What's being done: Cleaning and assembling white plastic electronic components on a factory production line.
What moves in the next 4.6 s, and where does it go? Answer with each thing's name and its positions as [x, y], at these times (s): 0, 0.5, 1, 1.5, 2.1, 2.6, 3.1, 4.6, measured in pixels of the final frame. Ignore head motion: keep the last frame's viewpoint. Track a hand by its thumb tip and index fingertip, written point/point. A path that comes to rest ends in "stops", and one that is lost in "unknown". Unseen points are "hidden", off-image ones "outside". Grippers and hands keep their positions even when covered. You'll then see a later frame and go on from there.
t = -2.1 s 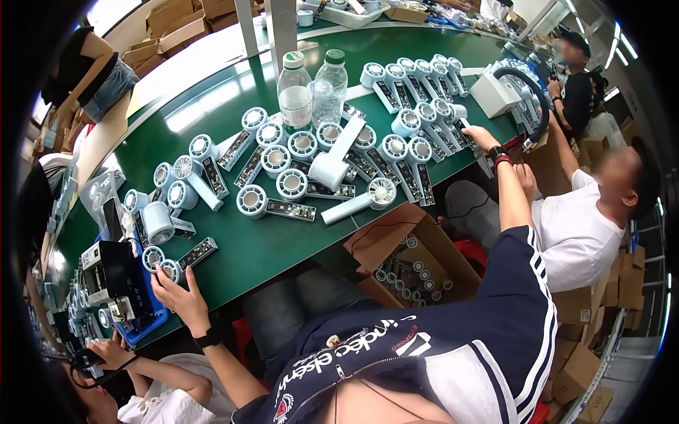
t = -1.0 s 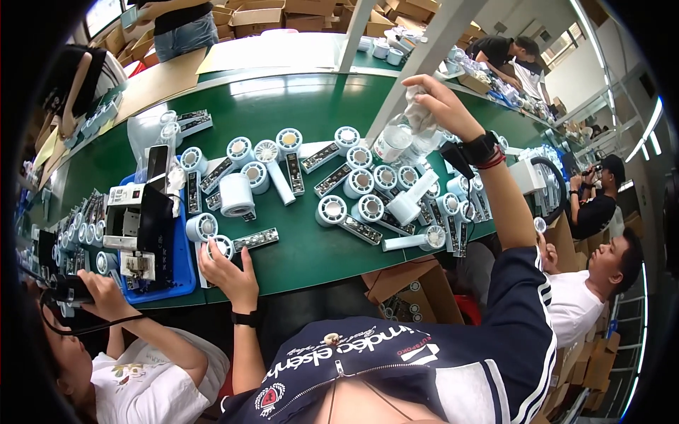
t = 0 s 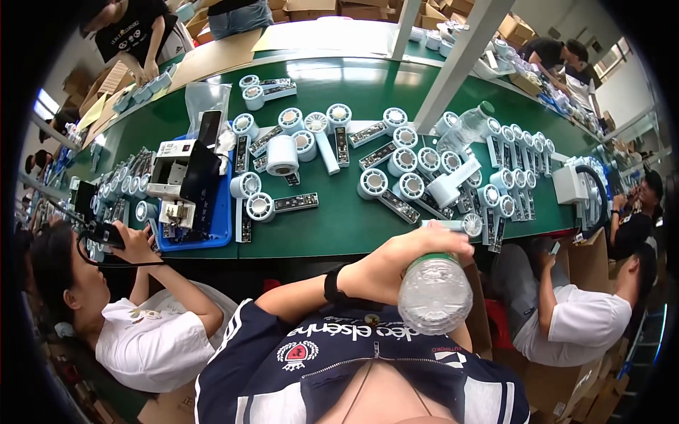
clear plastic bottle with green and white label: [435, 288] [420, 298] [410, 222] [445, 122] [432, 128] stops
white wiping cloth: [480, 143] [471, 166] [459, 192] hidden hidden [413, 90] [374, 231] [368, 231]
pale blue handheld fan body: [276, 205] [276, 205] [276, 205] [276, 205] [276, 205] [285, 229] [276, 276] [377, 276]
pale blue handheld fan body: [265, 95] [265, 95] [265, 95] [265, 95] [265, 95] [317, 73] [318, 228] [324, 215]
pale blue handheld fan body: [261, 84] [261, 84] [261, 84] [261, 84] [261, 84] [305, 66] [302, 207] [305, 198]
left hand: [436, 296]/[457, 235] [440, 283]/[458, 257] [413, 234]/[412, 176] [273, 216]/[249, 195] [275, 219]/[256, 200] [286, 246]/[270, 218] [280, 292]/[259, 261] [371, 291]/[381, 287]
right hand: [438, 228]/[429, 229] [421, 214]/[413, 229] [468, 173]/[456, 173] [459, 86]/[469, 96] [354, 87]/[349, 68] [381, 91]/[382, 77] [364, 237]/[357, 205] [389, 272]/[369, 246]

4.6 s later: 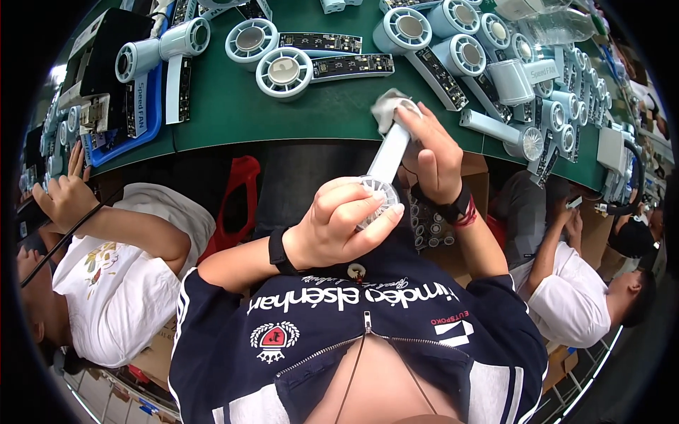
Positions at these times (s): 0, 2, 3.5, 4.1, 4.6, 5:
white wiping cloth: [390, 108] hidden [602, 166] [363, 71] [333, 90] [333, 96]
pale blue handheld fan body: [384, 175] hidden [584, 142] hidden hidden hidden
pale blue handheld fan body: [313, 70] [310, 95] [319, 109] [310, 148] [328, 164] [352, 149]
left hand: [377, 206]/[400, 211] [303, 124]/[261, 81] [316, 136]/[291, 86] [323, 178]/[266, 141] [337, 184]/[295, 153] [340, 191]/[358, 186]
right hand: [419, 191]/[387, 134] [583, 145]/[582, 152] [614, 149]/[612, 146] [400, 117]/[399, 80] [352, 150]/[344, 100] [372, 151]/[348, 105]

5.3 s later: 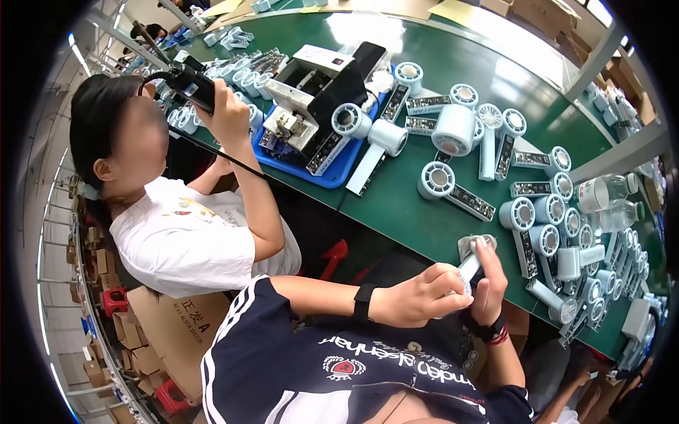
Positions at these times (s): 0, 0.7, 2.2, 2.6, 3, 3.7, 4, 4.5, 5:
white wiping cloth: [474, 246] [470, 255] [483, 279] [597, 333] [611, 327] [432, 247] [432, 247] [443, 252] [449, 261]
pale blue handheld fan body: [465, 276] [470, 284] [522, 259] [623, 308] hidden hidden hidden hidden hidden
pale blue handheld fan body: [380, 148] [380, 148] [380, 148] [380, 148] [381, 143] [419, 274] [414, 273] [425, 286] [435, 288]
left hand: [442, 301]/[468, 303] [458, 328]/[462, 326] [438, 189]/[423, 141] [390, 135]/[391, 105] [381, 157]/[378, 110] [428, 296]/[412, 260] [425, 298]/[404, 257] [425, 299]/[427, 278] [424, 303]/[443, 311]
right hand: [480, 295]/[469, 255] [501, 287]/[470, 259] [499, 283]/[514, 267] [616, 314]/[614, 316] [626, 318]/[628, 306] [444, 294]/[447, 259] [432, 282]/[445, 245] [444, 295]/[445, 257] [461, 307]/[452, 264]

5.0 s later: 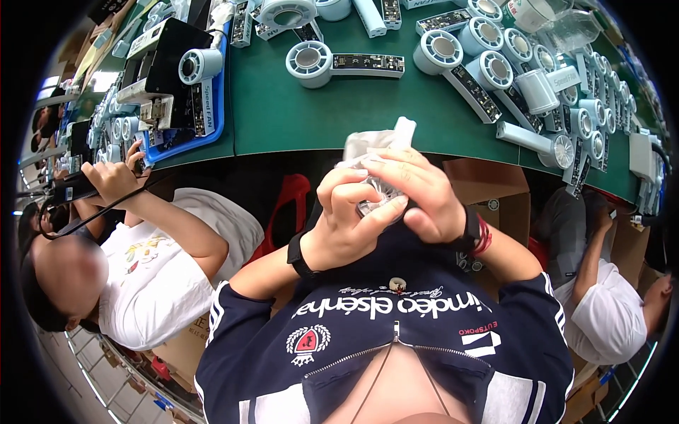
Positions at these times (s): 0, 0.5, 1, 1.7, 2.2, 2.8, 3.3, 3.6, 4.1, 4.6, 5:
white wiping cloth: [367, 146] [371, 170] [370, 155] [598, 165] [542, 146] [358, 126] [354, 111] [409, 90] [409, 91] [405, 104] [362, 128]
pale blue handheld fan body: [380, 184] [399, 191] [394, 172] [628, 140] hidden hidden hidden hidden hidden hidden hidden
pale blue handheld fan body: hidden hidden [246, 72] [246, 72] [220, 124] [350, 181] [358, 176] [362, 174] [365, 176] [366, 181] [359, 184]
left hand: [376, 207]/[397, 208] [392, 226]/[408, 235] [385, 210]/[405, 216] [247, 84]/[232, 34] [225, 137]/[205, 92] [350, 182]/[353, 184] [352, 188]/[345, 190] [350, 190]/[344, 191] [353, 190]/[350, 189] [348, 190]/[349, 190] [345, 188]/[353, 195]
right hand: [409, 197]/[378, 148] [430, 197]/[399, 155] [411, 210]/[386, 146] [614, 153]/[607, 157] [620, 146]/[617, 152] [385, 176]/[371, 143] [368, 176]/[366, 130] [422, 117]/[423, 91] [422, 128]/[417, 99] [433, 135]/[417, 100] [397, 140]/[373, 140]

